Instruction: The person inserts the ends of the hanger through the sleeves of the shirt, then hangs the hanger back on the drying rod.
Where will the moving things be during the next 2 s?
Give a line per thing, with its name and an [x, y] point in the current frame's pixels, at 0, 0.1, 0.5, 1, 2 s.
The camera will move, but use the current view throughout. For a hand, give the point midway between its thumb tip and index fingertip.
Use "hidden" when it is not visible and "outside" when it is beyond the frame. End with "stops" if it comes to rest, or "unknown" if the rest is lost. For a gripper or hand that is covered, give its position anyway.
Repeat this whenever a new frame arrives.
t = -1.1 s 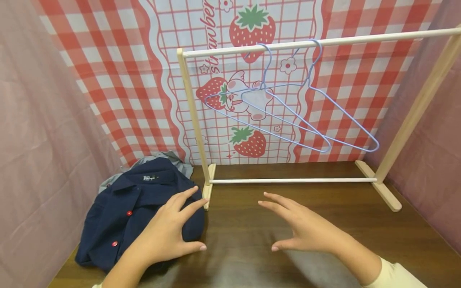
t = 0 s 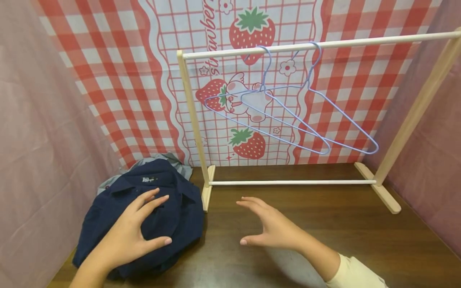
left hand: [176, 216] [172, 214] [155, 213] [132, 211] [95, 204]
right hand: [243, 220] [240, 219] [230, 216] [218, 214] [204, 206]

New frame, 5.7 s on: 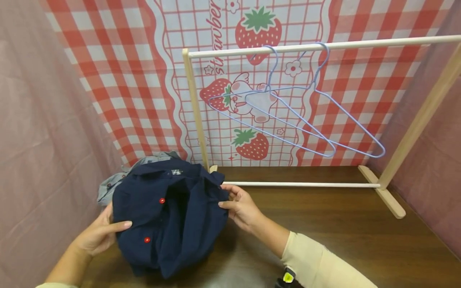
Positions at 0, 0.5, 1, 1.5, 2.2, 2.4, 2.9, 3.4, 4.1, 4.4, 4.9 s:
navy shirt with red buttons: [169, 214] [183, 215] [196, 215] [211, 218] [233, 219] [237, 219] [249, 218] [252, 219] [251, 225] stops
left hand: [136, 205] [150, 202] [164, 201] [179, 200] [202, 198] [205, 197] [218, 197] [217, 197] [211, 206] stops
right hand: [223, 196] [237, 195] [248, 193] [261, 192] [284, 194] [287, 193] [301, 194] [309, 197] [301, 209] [298, 214] [299, 215]

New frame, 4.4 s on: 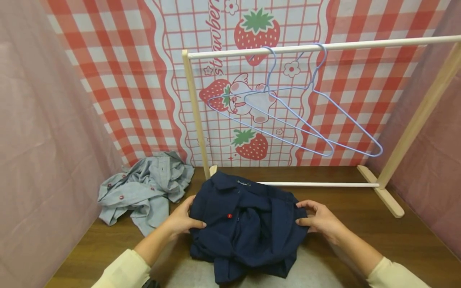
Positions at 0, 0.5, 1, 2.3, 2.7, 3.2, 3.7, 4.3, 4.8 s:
navy shirt with red buttons: [248, 226] [249, 226] [249, 226] [250, 227] [251, 227] [250, 226] [251, 223] [258, 217] [261, 221]
left hand: [209, 211] [208, 208] [206, 192] [249, 182] [245, 192] [222, 191] [204, 187] [201, 168] [208, 174]
right hand: [297, 214] [298, 214] [302, 201] [283, 195] [284, 196] [294, 191] [304, 187] [325, 169] [329, 178]

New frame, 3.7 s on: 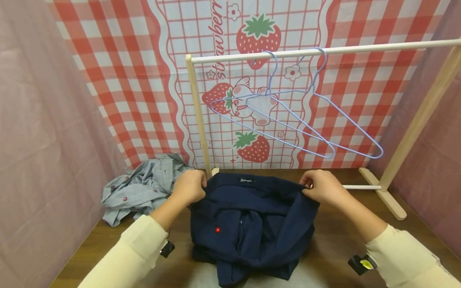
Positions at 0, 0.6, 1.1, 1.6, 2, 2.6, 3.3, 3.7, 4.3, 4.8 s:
navy shirt with red buttons: [253, 224] [260, 218] [263, 222] [263, 226] [263, 225] [261, 223] stops
left hand: [206, 189] [203, 170] [211, 176] [215, 185] [214, 179] [214, 175] [216, 172] stops
right hand: [305, 188] [327, 171] [330, 179] [325, 199] [323, 203] [327, 198] [344, 183] [360, 161] [358, 126] [353, 114]

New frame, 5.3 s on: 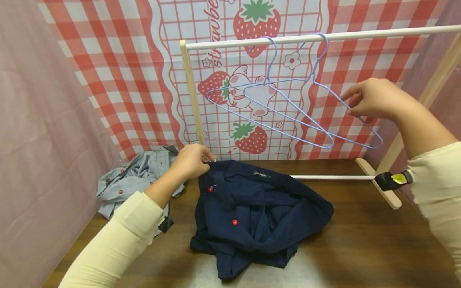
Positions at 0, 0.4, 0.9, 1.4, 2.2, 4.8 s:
light blue wire hanger: [313, 105] [315, 104] [319, 96] [329, 96] [355, 99] [350, 190]
right hand: [348, 106] [349, 105] [356, 98] [370, 98] [402, 103] [402, 187]

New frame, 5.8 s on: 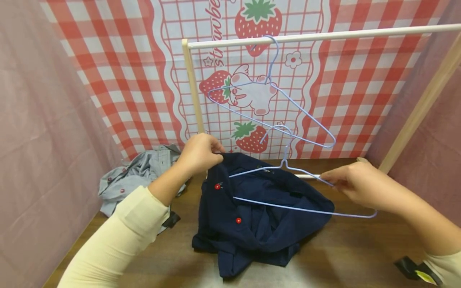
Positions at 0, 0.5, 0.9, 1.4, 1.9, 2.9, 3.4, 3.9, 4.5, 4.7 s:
navy shirt with red buttons: [259, 213] [255, 212] stops
light blue wire hanger: [287, 188] [265, 190] [257, 190] [261, 183] [260, 181] [254, 186] [255, 188] [260, 186] [264, 186] [265, 186]
left hand: [227, 154] [235, 154] [245, 160] [252, 187] [254, 197] [246, 167] [249, 169] [236, 169] [198, 173] [196, 177]
right hand: [331, 182] [304, 188] [290, 191] [299, 181] [299, 178] [296, 177] [298, 180] [302, 178] [307, 179] [306, 181]

